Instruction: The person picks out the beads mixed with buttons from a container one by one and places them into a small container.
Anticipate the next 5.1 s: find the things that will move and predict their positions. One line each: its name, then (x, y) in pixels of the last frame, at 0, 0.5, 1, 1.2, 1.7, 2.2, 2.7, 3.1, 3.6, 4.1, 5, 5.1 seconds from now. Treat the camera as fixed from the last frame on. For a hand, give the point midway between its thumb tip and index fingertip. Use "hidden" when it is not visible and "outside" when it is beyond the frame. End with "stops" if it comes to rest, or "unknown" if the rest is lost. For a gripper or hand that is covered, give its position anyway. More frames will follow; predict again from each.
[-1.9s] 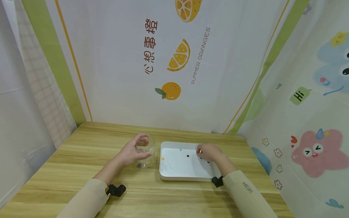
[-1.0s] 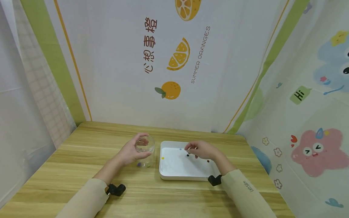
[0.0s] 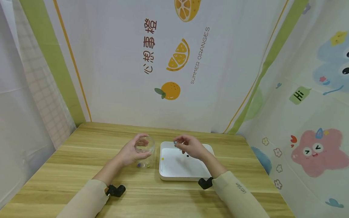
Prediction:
gray-blue bead: (175, 142) (167, 140) (160, 140) (157, 141) (152, 143) hidden hidden hidden hidden hidden hidden hidden
right hand: (171, 144) (163, 142) (156, 142) (153, 143) (149, 145) (151, 145) (167, 145) (180, 145) (197, 147) (201, 152) stops

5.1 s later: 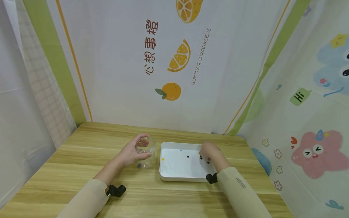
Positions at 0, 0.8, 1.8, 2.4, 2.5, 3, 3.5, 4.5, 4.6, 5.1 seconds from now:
yellow-green bead: hidden hidden hidden hidden hidden (191, 157) (185, 147) (176, 138) (174, 138) (166, 138)
right hand: (201, 154) (203, 154) (205, 158) (197, 160) (195, 160) (188, 158) (182, 148) (171, 140) (170, 140) (161, 140)

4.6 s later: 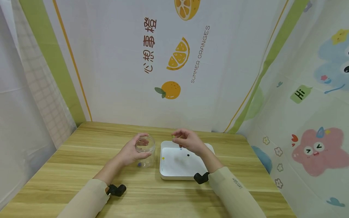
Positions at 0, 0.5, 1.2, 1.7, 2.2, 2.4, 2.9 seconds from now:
yellow-green bead: (173, 137) (165, 137) (154, 141) hidden hidden hidden hidden
right hand: (169, 139) (161, 139) (151, 143) (151, 143) (159, 145) (162, 145) (172, 146)

